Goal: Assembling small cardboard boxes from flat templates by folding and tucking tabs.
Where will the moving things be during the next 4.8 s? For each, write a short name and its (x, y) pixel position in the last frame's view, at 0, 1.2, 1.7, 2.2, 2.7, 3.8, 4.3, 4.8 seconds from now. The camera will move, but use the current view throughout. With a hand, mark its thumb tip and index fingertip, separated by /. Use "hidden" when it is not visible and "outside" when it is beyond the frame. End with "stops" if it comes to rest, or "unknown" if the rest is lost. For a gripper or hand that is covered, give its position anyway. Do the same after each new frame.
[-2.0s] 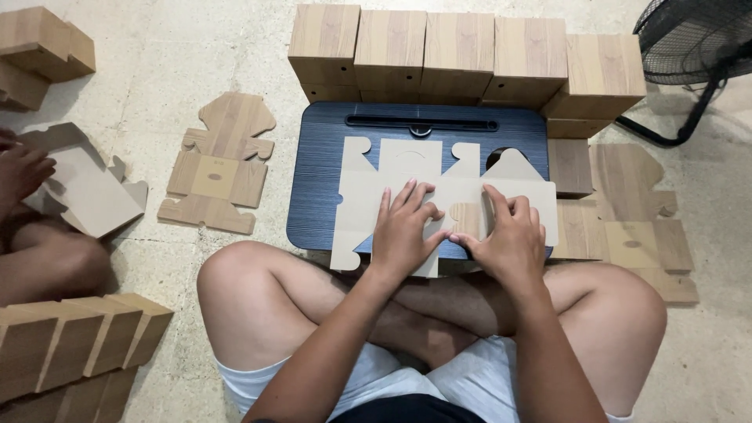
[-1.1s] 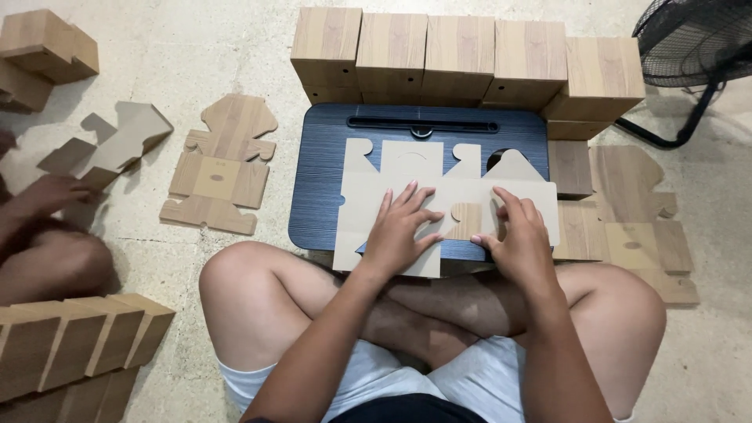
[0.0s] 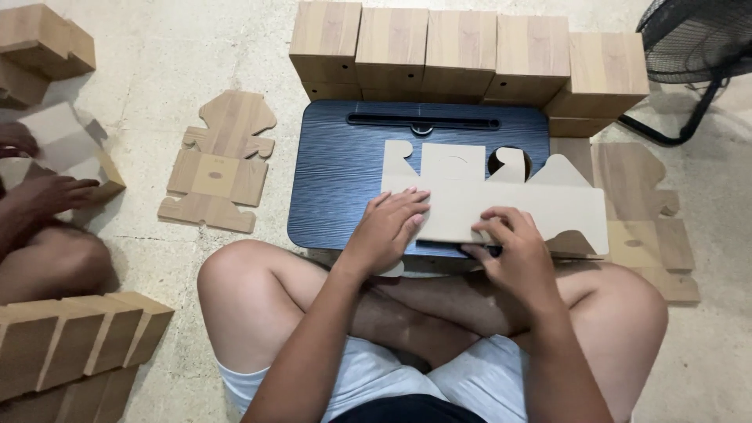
wood-grain cardboard box template: (484, 209) (487, 210) (487, 210) (486, 209) (486, 209) (512, 201) (500, 215) (512, 209)
left hand: (423, 215)/(431, 206) (435, 241)/(427, 195) (439, 241)/(432, 194) (429, 240)/(427, 194) (437, 242)/(434, 196) (421, 240)/(429, 221) (404, 242)/(409, 238) (420, 238)/(430, 221)
right hand: (469, 251)/(474, 230) (467, 246)/(494, 185) (454, 244)/(487, 182) (470, 245)/(491, 185) (460, 244)/(487, 181) (447, 287)/(440, 234) (440, 283)/(430, 241) (445, 258)/(447, 231)

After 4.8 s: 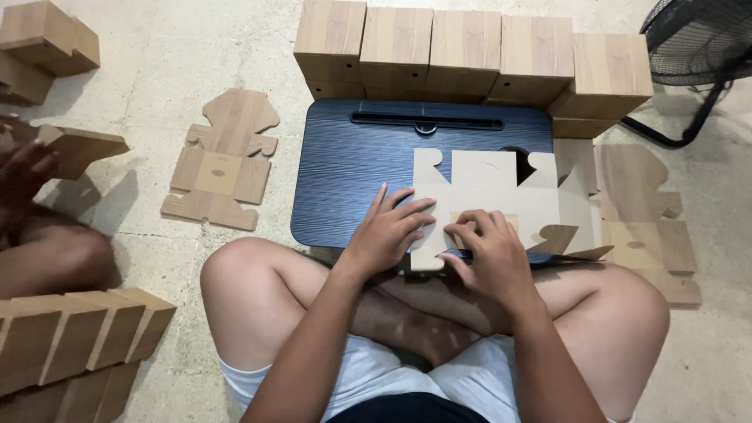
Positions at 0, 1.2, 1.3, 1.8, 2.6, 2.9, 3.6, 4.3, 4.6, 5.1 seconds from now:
wood-grain cardboard box template: (513, 209) (512, 211) (512, 211) (512, 210) (474, 208) (466, 214) (438, 222) (406, 206) stops
left hand: (421, 237)/(432, 220) (425, 246)/(426, 194) (423, 246)/(425, 195) (422, 245)/(425, 195) (375, 226)/(395, 208) (414, 226)/(434, 222) (432, 240)/(417, 230) (420, 231)/(404, 209) (453, 243)/(454, 213) (465, 260)/(469, 226)
right hand: (446, 257)/(448, 231) (438, 246)/(449, 214) (443, 249)/(448, 214) (442, 250)/(447, 211) (441, 267)/(430, 227) (450, 259)/(447, 262) (489, 274)/(486, 259) (489, 247)/(491, 215) (477, 291)/(472, 217) (503, 264)/(479, 226)

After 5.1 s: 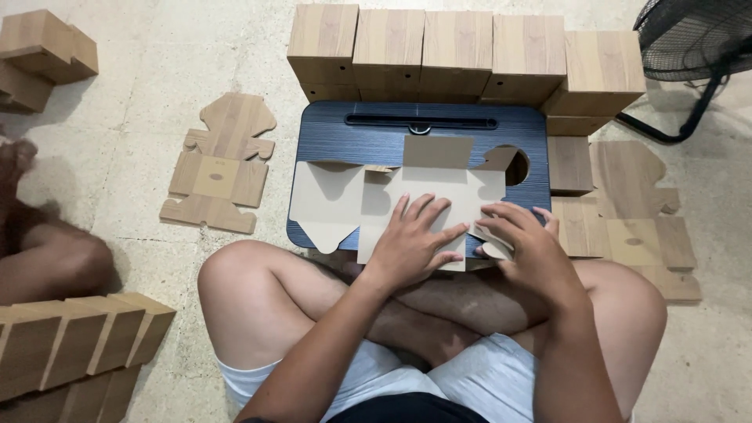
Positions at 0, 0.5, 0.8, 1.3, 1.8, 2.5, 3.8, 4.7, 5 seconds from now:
wood-grain cardboard box template: (402, 203) (402, 205) (402, 204) (402, 204) (401, 204) (416, 207) (430, 204) stops
left hand: (462, 260)/(466, 225) (467, 266)/(473, 229) (469, 263)/(471, 232) (465, 260)/(469, 232) (466, 262)/(471, 231) (408, 232)/(421, 212) (438, 233)/(426, 197) (434, 229)/(438, 212) (433, 230)/(437, 212)
right hand: (502, 263)/(476, 225) (479, 226)/(501, 191) (497, 231)/(520, 191) (501, 234)/(526, 210) (490, 235)/(506, 226) (488, 257)/(467, 241) (474, 217)/(495, 198) (459, 237)/(498, 223) (481, 239)/(509, 221)

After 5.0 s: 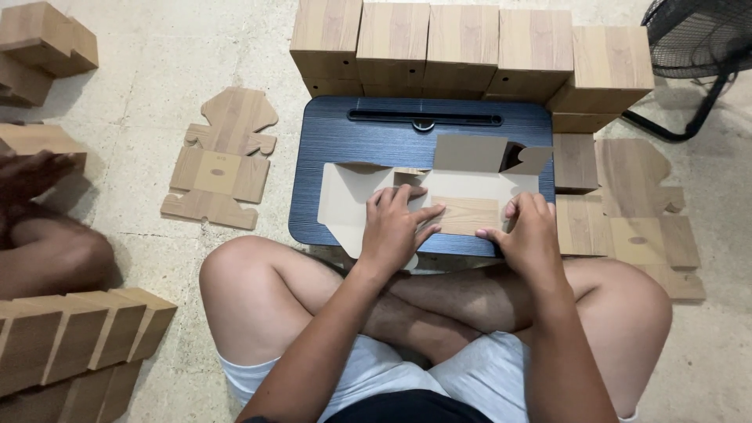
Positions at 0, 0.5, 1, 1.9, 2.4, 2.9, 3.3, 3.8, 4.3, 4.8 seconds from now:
wood-grain cardboard box template: (431, 200) (431, 200) (431, 199) (440, 207) (445, 206) (476, 206) stops
left hand: (436, 228)/(439, 210) (439, 230)/(435, 212) (439, 229)/(432, 210) (395, 229)/(401, 222) (402, 230)/(409, 217) (430, 237)/(440, 216) (434, 231)/(445, 216) (446, 232)/(438, 188) stops
right hand: (483, 236)/(511, 219) (467, 237)/(505, 218) (467, 238)/(503, 219) (509, 235)/(544, 210) (539, 233)/(555, 218) (493, 246)/(507, 232) (474, 268)/(465, 222) (459, 236)/(480, 201) (458, 239)/(483, 195) (460, 239)/(482, 191)

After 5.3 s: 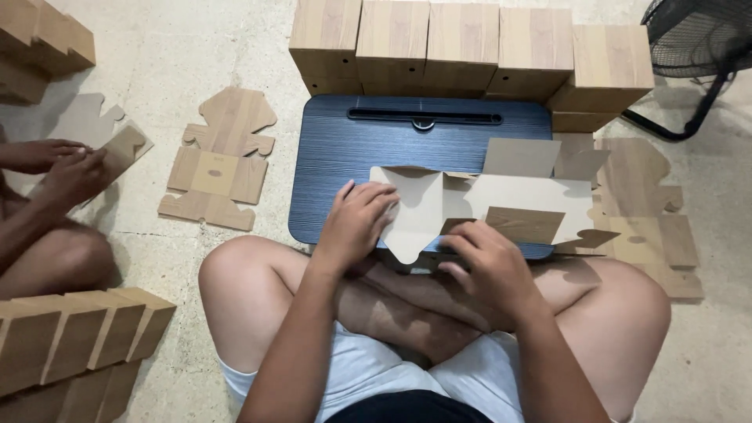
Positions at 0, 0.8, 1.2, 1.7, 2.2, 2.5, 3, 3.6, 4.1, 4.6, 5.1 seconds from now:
wood-grain cardboard box template: (483, 207) (507, 213) (506, 213) (505, 210) (505, 210) (505, 211) (505, 210) (505, 209) (499, 209) (425, 192) (423, 191)
left hand: (391, 218)/(397, 198) (420, 237)/(421, 202) (413, 238)/(415, 200) (413, 238)/(413, 201) (416, 241)/(415, 199) (414, 239)/(414, 199) (414, 241)/(413, 198) (416, 242)/(416, 198) (400, 225)/(407, 201) (353, 181)/(340, 185) (441, 223)/(438, 186)
right hand: (442, 266)/(443, 246) (440, 244)/(460, 213) (441, 248)/(459, 213) (443, 246)/(458, 211) (435, 243)/(460, 213) (445, 243)/(460, 213) (440, 243)/(459, 209) (431, 242)/(455, 210) (446, 241)/(453, 208) (442, 275)/(439, 257) (522, 236)/(529, 217)

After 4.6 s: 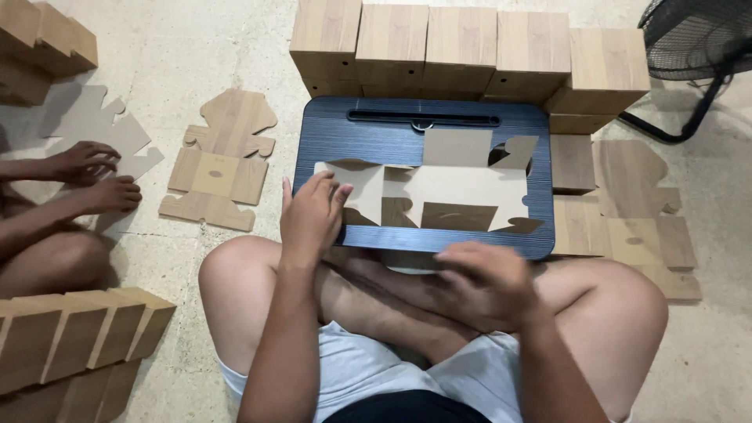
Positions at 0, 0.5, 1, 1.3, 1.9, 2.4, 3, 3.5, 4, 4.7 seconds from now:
left hand: (351, 182)/(339, 187) (439, 224)/(435, 187) (434, 222)/(441, 217) (436, 226)/(444, 221) (438, 226)/(448, 219) (442, 226)/(450, 221) (441, 230)/(447, 224) (426, 232)/(430, 228) (373, 229)/(375, 201) (404, 232)/(402, 225)
right hand: (440, 276)/(437, 257) (519, 237)/(526, 218) (500, 240)/(500, 237) (490, 235)/(489, 234) (491, 231)/(488, 229) (479, 229)/(480, 229) (475, 226)/(470, 233) stops

